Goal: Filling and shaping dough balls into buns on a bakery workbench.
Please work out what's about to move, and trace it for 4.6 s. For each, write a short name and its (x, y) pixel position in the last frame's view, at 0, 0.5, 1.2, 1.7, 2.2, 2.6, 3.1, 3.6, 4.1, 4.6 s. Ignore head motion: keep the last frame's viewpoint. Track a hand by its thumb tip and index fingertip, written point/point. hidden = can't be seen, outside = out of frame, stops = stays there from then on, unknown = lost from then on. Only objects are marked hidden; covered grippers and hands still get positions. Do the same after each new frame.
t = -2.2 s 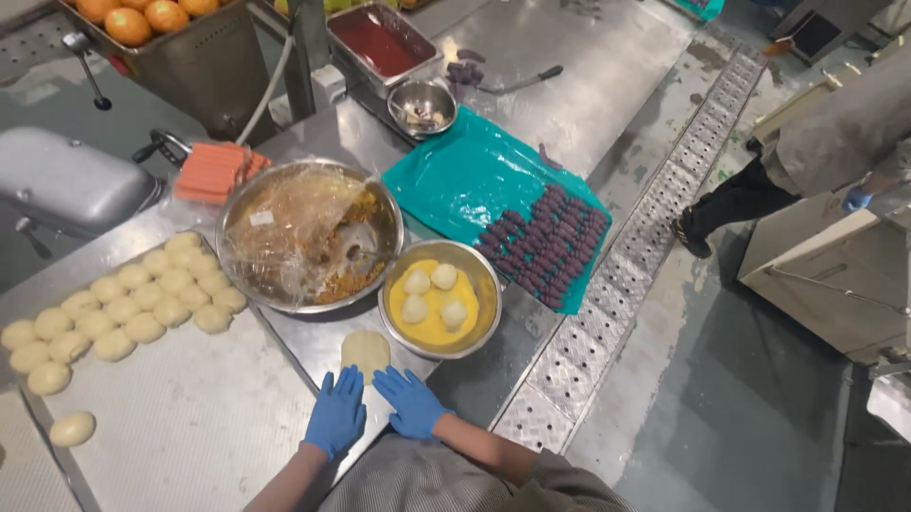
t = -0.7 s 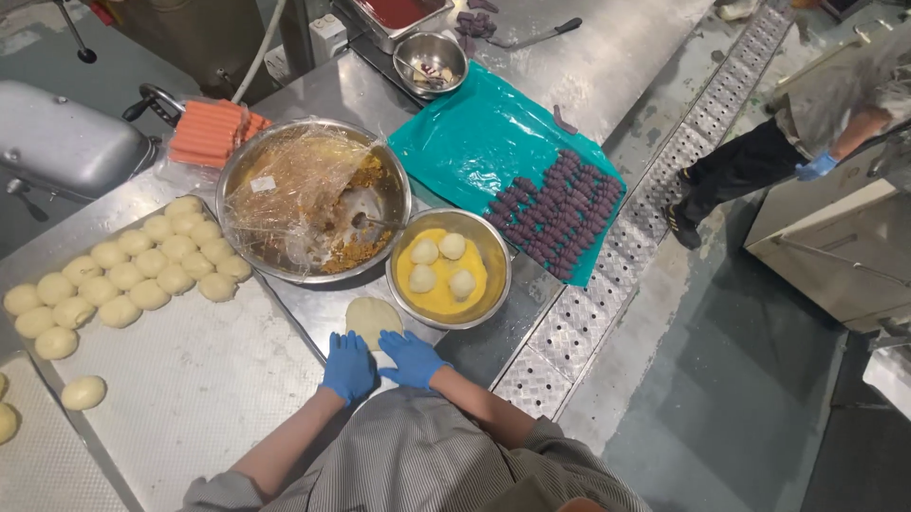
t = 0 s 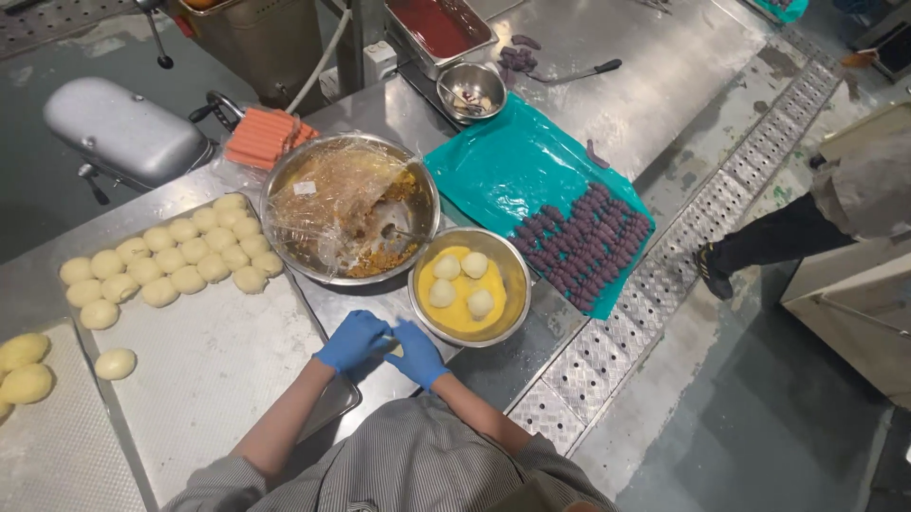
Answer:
pale dough piece: (394, 346) (365, 286) (355, 327) (323, 324) stops
metal spoon: (400, 235) (400, 235) (397, 234) (383, 172) (380, 188) (370, 222) (353, 253) (355, 275) (348, 274) (345, 275)
left hand: (387, 342)/(386, 336) (327, 279)/(370, 270) (347, 339)/(353, 314) (315, 336)/(323, 310) (311, 333)/(316, 309) (314, 335)/(322, 310) (314, 334)/(323, 310) (308, 334)/(320, 307) stops
right hand: (388, 354)/(391, 321) (361, 341)/(364, 302) (411, 245)/(419, 239) (414, 179)/(412, 175) (404, 196)/(407, 198) (404, 227)/(395, 224) (376, 259)/(376, 259) (384, 278)/(383, 278) (380, 278)/(378, 278) (375, 279)/(370, 278)

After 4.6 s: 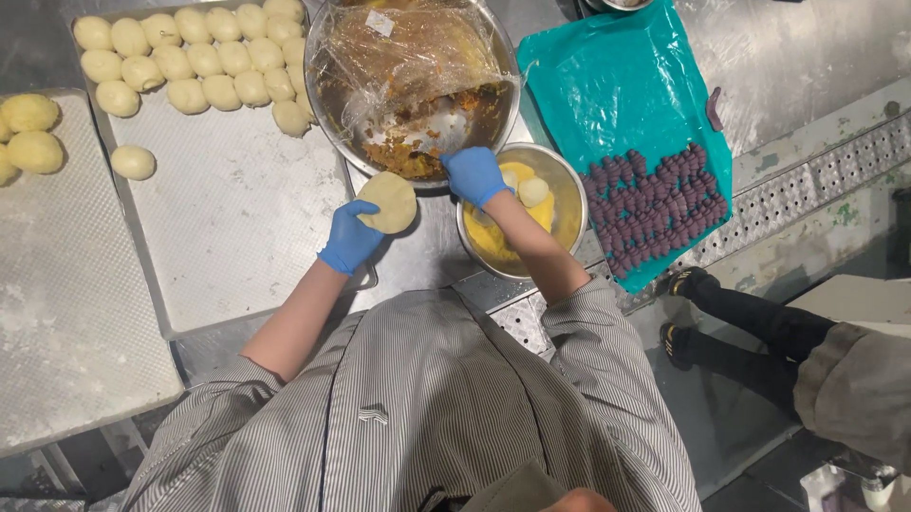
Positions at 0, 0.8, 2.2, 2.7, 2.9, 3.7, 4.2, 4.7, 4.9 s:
pale dough piece: (386, 202) (375, 202) (338, 141) (376, 160) (384, 165) (403, 193) (397, 213) (400, 201) (402, 207)
metal spoon: (428, 156) (434, 173) (428, 162) (433, 129) stops
left hand: (371, 212)/(389, 184) (363, 214)/(377, 183) (344, 148)/(336, 118) (382, 167)/(375, 126) (388, 172)/(386, 134) (407, 199)/(410, 148) (396, 212)/(392, 156) (388, 193)/(408, 177) (399, 195)/(408, 182)
right hand: (454, 170)/(449, 166) (452, 174)/(445, 171) (444, 166)/(442, 160) (425, 170)/(425, 157) (429, 177)/(425, 164) (430, 193)/(435, 159) (417, 214)/(410, 192) (422, 204)/(420, 178) (409, 217)/(400, 203)

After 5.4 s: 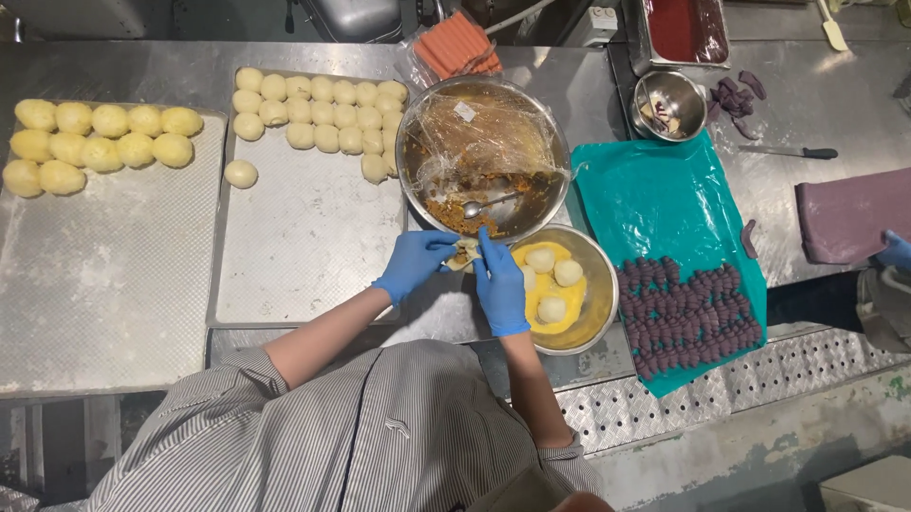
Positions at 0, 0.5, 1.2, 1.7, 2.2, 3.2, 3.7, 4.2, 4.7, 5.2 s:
pale dough piece: (463, 253) (463, 254) (487, 258) (497, 265) (489, 275) (508, 265) (535, 236) (555, 223) (541, 248) (515, 273)
left hand: (453, 247)/(458, 241) (460, 249)/(457, 229) (480, 272)/(490, 245) (489, 259)/(510, 231) (502, 240)/(517, 251) (504, 226)/(517, 246) (515, 206)/(529, 207) (553, 202)/(565, 189) (526, 218)/(553, 222) (488, 230)/(499, 211)
right hand: (479, 259)/(484, 231) (474, 262)/(475, 251) (494, 263)/(502, 243) (498, 271)/(501, 269) (502, 282)/(508, 260) (515, 279)/(513, 254) (529, 269)/(560, 237) (543, 275)/(584, 237) (515, 280)/(538, 264) (516, 276)/(522, 253)

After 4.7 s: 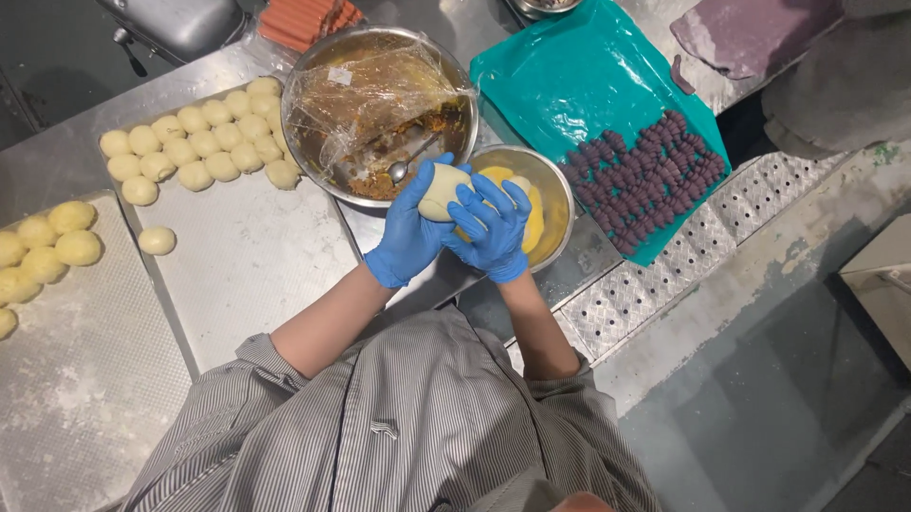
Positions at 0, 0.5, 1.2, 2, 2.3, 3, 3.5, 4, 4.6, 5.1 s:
pale dough piece: (444, 192) (444, 225) (498, 240) (483, 238) stops
pale dough piece: (195, 175) (195, 175) (195, 175) (195, 175) (183, 191) (374, 256) (398, 240) (398, 246) (407, 253) (402, 241)
left hand: (418, 168)/(450, 160) (400, 194)/(407, 170) (410, 231)/(429, 225) (215, 195)/(203, 196) (181, 183)/(181, 195) (371, 260)/(363, 242) (403, 280)/(409, 248) (403, 274)/(405, 239) (402, 277)/(405, 239) (409, 289)/(407, 256)
right hand: (437, 234)/(449, 209) (445, 228)/(447, 201) (495, 231)/(504, 218) (458, 255)/(457, 243) (422, 301)/(418, 290) (395, 268)/(396, 245) (410, 280)/(411, 250) (421, 271)/(412, 240) (426, 258)/(412, 227) (421, 284)/(409, 255)

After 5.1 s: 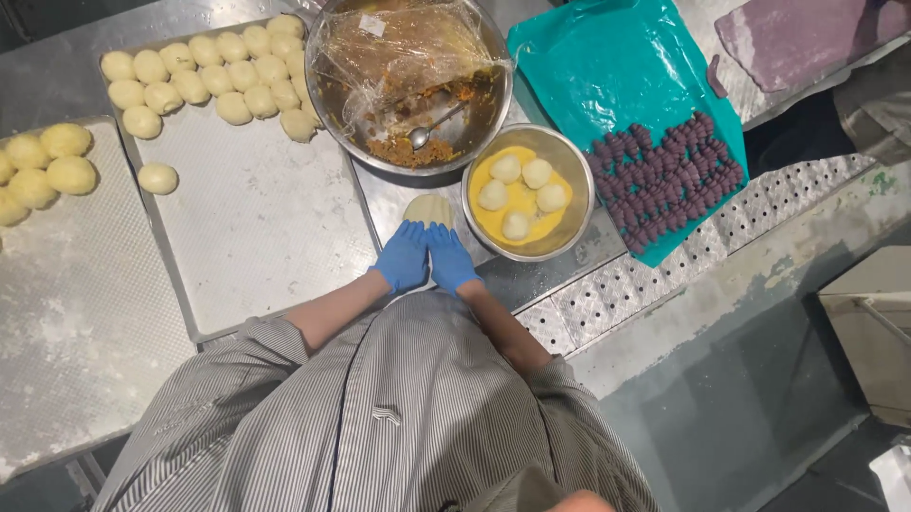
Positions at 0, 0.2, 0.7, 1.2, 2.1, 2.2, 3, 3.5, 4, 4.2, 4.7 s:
pale dough piece: (428, 218) (429, 209) (434, 218) (429, 216) (445, 223) (442, 220) (426, 180) (416, 204) (375, 224) (368, 224) (374, 215)
metal spoon: (433, 128) (433, 128) (433, 128) (433, 128) (433, 128) (433, 128) (433, 128) (433, 128) (441, 146) (435, 140) (444, 164)
left hand: (425, 266)/(427, 231) (415, 268)/(421, 232) (421, 232)/(418, 197) (418, 244)/(413, 206) (437, 202)/(432, 198) (436, 205)/(429, 202) (394, 163)/(435, 151) (400, 228)/(419, 197) (364, 247)/(379, 221) (359, 247)/(376, 221) (363, 235)/(378, 204)
right hand: (435, 260)/(427, 229) (435, 273)/(429, 236) (441, 235)/(447, 216) (430, 249)/(444, 213) (443, 254)/(448, 231) (447, 239)/(454, 210) (417, 224)/(427, 174) (437, 182)/(445, 181) (459, 119)/(460, 116) (466, 128)/(467, 128) (462, 161)/(462, 160)

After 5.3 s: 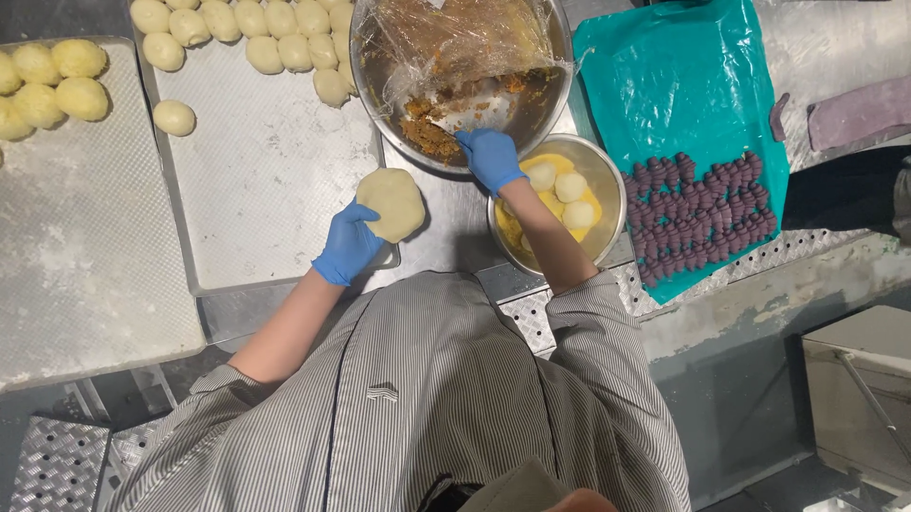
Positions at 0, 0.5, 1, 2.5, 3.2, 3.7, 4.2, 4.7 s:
pale dough piece: (390, 203) (389, 199) (415, 156) (365, 178) (359, 173) (407, 113) (375, 113) (319, 123)
metal spoon: (453, 135) (458, 146) (467, 132) (471, 147) (454, 144) (417, 114) (440, 99) (428, 126)
left hand: (372, 215)/(389, 185) (366, 207)/(391, 181) (391, 149)/(418, 130) (337, 178)/(365, 156) (334, 172)/(359, 148) (378, 110)/(402, 79) (353, 105)/(367, 75) (300, 119)/(305, 89)
right hand: (462, 141)/(459, 137) (475, 155)/(467, 146) (491, 139)/(485, 133) (489, 165)/(485, 155) (472, 154)/(466, 145) (448, 167)/(444, 140) (459, 153)/(456, 126) (431, 146)/(429, 134)

